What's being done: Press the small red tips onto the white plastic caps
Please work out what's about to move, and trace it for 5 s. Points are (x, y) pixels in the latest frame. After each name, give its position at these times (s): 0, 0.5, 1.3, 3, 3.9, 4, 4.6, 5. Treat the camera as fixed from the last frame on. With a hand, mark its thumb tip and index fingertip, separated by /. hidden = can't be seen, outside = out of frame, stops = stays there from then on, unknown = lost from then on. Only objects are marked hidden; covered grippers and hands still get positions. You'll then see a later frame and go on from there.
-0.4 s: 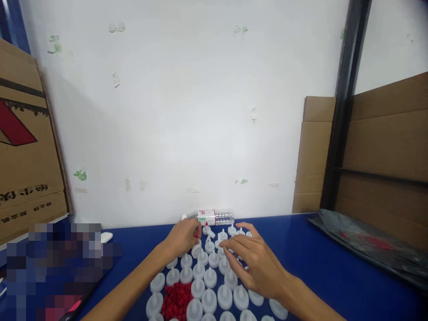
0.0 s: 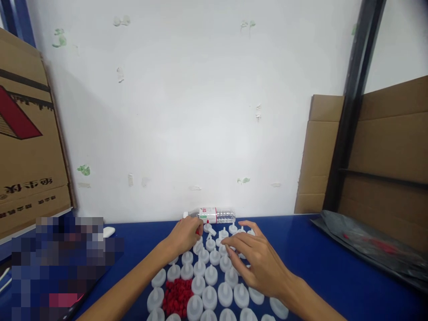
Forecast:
white plastic cap: hidden (201, 234) (231, 237) hidden hidden hidden hidden hidden
left hand: (203, 237)/(202, 230) (205, 229)/(203, 224) (230, 231)/(225, 235) (183, 231)/(182, 221) (198, 252)/(197, 245) (202, 248)/(195, 246) (182, 225)/(182, 217) (194, 215)/(193, 213)
right hand: (231, 248)/(219, 246) (231, 248)/(221, 246) (230, 240)/(225, 232) (230, 245)/(218, 224) (232, 243)/(216, 233) (232, 243)/(216, 235) (233, 241)/(226, 243) (230, 241)/(222, 225)

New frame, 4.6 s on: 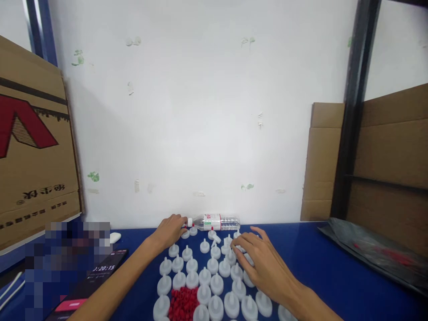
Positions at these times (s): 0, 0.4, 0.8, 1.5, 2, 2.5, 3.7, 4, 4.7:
white plastic cap: (193, 231) (196, 230) (240, 248) (235, 256) hidden hidden hidden hidden hidden
white plastic cap: (185, 234) hidden hidden hidden hidden (195, 231) (238, 246) (230, 246) (230, 260)
left hand: (188, 231)/(188, 223) (201, 221)/(199, 219) (239, 238)/(232, 251) (233, 268)/(228, 258) (196, 242)/(200, 245) (196, 234)/(196, 226) (234, 238)/(231, 238) (228, 234)/(225, 246) (231, 261)/(227, 263)
right hand: (240, 248)/(233, 251) (236, 248)/(229, 232) (238, 253)/(232, 247) (236, 260)/(230, 241) (239, 251)/(232, 230) (239, 249)/(231, 238) (236, 247)/(232, 232) (237, 245)/(231, 239) (229, 265)/(228, 233)

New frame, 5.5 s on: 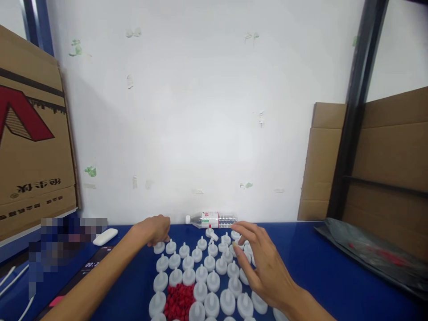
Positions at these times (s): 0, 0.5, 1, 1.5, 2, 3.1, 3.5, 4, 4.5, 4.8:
white plastic cap: (209, 233) (211, 232) (243, 230) (241, 247) (243, 239) hidden hidden hidden hidden hidden
white plastic cap: hidden hidden hidden hidden hidden (193, 230) (189, 241) stops
left hand: (175, 231)/(174, 223) (213, 231)/(213, 223) (236, 224)/(232, 227) (242, 230)/(216, 239) (191, 278)/(187, 271) (193, 224)/(191, 220) (191, 234)/(190, 228) (187, 226)/(185, 220) (186, 230)/(183, 226) (187, 228)/(183, 225)
right hand: (242, 247)/(232, 228) (243, 242)/(232, 228) (236, 239)/(235, 216) (235, 251)/(229, 236) (242, 240)/(234, 232) (231, 257)/(222, 258) (219, 294)/(212, 304) (210, 306)/(212, 311) (209, 299)/(210, 309) (209, 306)/(212, 310)

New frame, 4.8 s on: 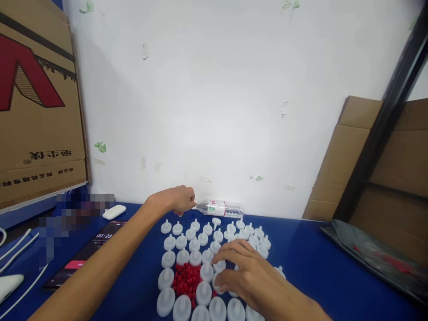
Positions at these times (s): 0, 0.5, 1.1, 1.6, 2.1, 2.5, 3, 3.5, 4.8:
left hand: (195, 212)/(191, 209) (193, 211)/(190, 207) (193, 211)/(190, 207) (189, 201)/(184, 201) (181, 193)/(180, 190) (178, 210)/(175, 207) (186, 218)/(183, 215) (189, 221)/(186, 219) (219, 225)/(218, 219)
right hand: (217, 286)/(220, 290) (214, 295)/(215, 292) (213, 296)/(220, 296) (187, 278)/(182, 280) (266, 199)/(261, 205) (266, 206)/(253, 215) (252, 216)/(238, 218) (253, 222)/(240, 218) (255, 218)/(238, 221)

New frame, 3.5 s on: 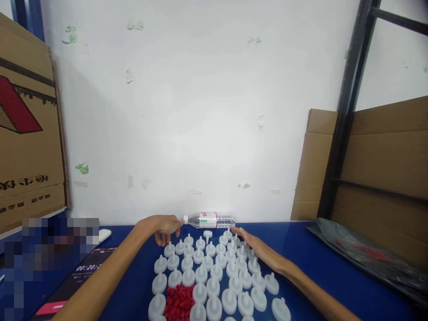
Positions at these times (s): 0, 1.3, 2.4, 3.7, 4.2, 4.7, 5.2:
left hand: (181, 238)/(178, 237) (211, 238)/(210, 232) (223, 230)/(223, 230) (201, 222)/(200, 215) unknown
right hand: (244, 231)/(232, 229) (245, 227)/(230, 232) (244, 228)/(230, 227) (248, 225)/(232, 227) (251, 222)/(240, 234) (253, 223)/(249, 235) (255, 223)/(254, 227)

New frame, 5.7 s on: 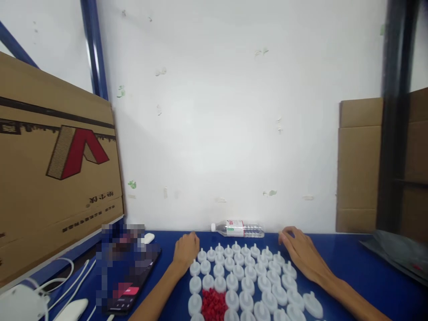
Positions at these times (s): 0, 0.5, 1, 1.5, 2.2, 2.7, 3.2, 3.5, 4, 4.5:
white plastic cap: (202, 256) (202, 256) (202, 256) (202, 256) (202, 256) (202, 256) (202, 256) (202, 256) (202, 256) (201, 242)
left hand: (199, 245)/(195, 239) (200, 247)/(197, 241) (203, 245)/(201, 243) (199, 240)/(202, 250) (198, 243)/(201, 251) (200, 245)/(202, 251) (200, 238)/(202, 252) (202, 237)/(201, 252) (201, 237)/(199, 244) (203, 233)/(201, 239)
right hand: (282, 236)/(279, 244) (279, 239)/(280, 249) (282, 237)/(281, 247) (282, 235)/(280, 247) (281, 233)/(281, 250) (277, 238)/(278, 255) (273, 253)/(271, 245) (272, 251)/(270, 244) (272, 249)/(271, 244) (276, 229)/(275, 237)

